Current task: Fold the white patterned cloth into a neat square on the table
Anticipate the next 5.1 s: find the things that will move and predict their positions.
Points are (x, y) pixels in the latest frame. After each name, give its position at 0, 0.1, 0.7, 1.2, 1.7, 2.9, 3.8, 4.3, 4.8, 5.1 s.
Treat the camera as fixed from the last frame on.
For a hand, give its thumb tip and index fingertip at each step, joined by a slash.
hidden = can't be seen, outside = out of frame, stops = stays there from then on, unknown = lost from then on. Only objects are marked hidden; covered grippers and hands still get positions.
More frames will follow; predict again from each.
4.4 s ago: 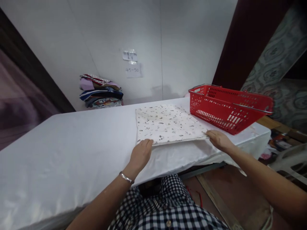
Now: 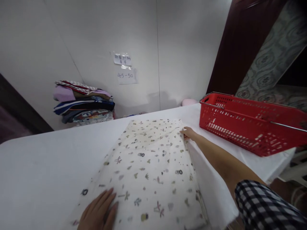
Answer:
white patterned cloth: (149, 163) (149, 167) (147, 166) (148, 166) (147, 167) (155, 174) (155, 179) (151, 175) (151, 172) (149, 173)
right hand: (179, 132)/(182, 129) (179, 136)/(183, 132) (184, 150)/(186, 145) (182, 149)/(184, 142) (186, 152)/(186, 144) (203, 199)/(197, 176) outside/(202, 191) (210, 201)/(201, 182) (189, 158)/(190, 162) (186, 157)/(188, 158)

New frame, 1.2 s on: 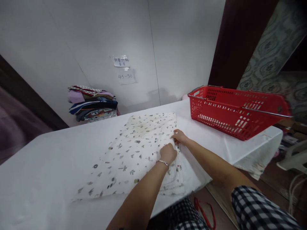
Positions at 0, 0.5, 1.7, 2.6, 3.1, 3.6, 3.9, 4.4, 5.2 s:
left hand: (173, 151)/(171, 149) (176, 155)/(177, 155) (178, 186)/(176, 183) (180, 194)/(180, 194) (179, 196)/(180, 196) (179, 197)/(179, 197) (179, 198)/(179, 197) (179, 198)/(179, 196) (177, 197)/(178, 194)
right hand: (170, 136)/(173, 131) (174, 139)/(175, 133) (179, 169)/(179, 156) (184, 190)/(181, 165) (185, 171)/(182, 160) (175, 143)/(177, 147) (174, 143)/(175, 143) (175, 141)/(177, 142) (175, 138)/(175, 137)

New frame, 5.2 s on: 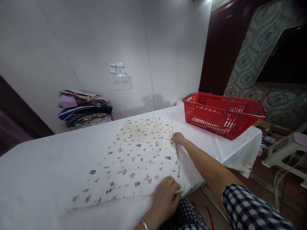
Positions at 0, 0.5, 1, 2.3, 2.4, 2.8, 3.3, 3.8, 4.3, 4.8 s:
left hand: (178, 195)/(179, 192) (177, 196)/(179, 192) (168, 173)/(168, 168) (164, 170)/(162, 161) (164, 170)/(162, 161) (169, 171)/(168, 165) (179, 172)/(174, 169) (174, 171)/(173, 172) (174, 172)/(174, 173) (177, 169)/(176, 175)
right hand: (172, 140)/(172, 139) (176, 139)/(175, 137) (173, 137)/(174, 131) (173, 134)/(174, 129) (173, 137)/(175, 131) (178, 152)/(178, 142) (182, 160)/(180, 149) (180, 157)/(179, 147) (178, 159)/(177, 151) (178, 161)/(178, 148)

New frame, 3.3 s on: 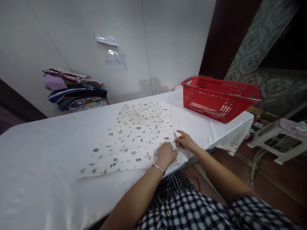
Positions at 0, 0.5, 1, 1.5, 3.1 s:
white patterned cloth: (138, 136) (138, 136) (138, 136) (139, 136) (144, 139)
left hand: (175, 150)/(171, 148) (171, 149)/(170, 150) (170, 150)/(170, 151) (173, 147)/(172, 152) (97, 160)/(93, 158)
right hand: (178, 141)/(176, 131) (176, 138)/(176, 129) (174, 139)/(174, 132) (175, 141)/(175, 131) (162, 145)/(163, 136)

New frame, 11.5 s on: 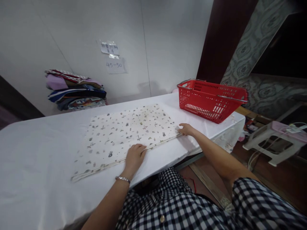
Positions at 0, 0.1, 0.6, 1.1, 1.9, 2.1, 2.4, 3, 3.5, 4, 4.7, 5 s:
left hand: (146, 150)/(147, 148) (146, 150)/(146, 147) (145, 151)/(146, 148) (145, 151)/(146, 148) (139, 152)/(144, 148) (137, 153)/(143, 150) (137, 155)/(144, 150) (153, 149)/(153, 148) (153, 146)/(153, 147) (161, 146)/(161, 148) stops

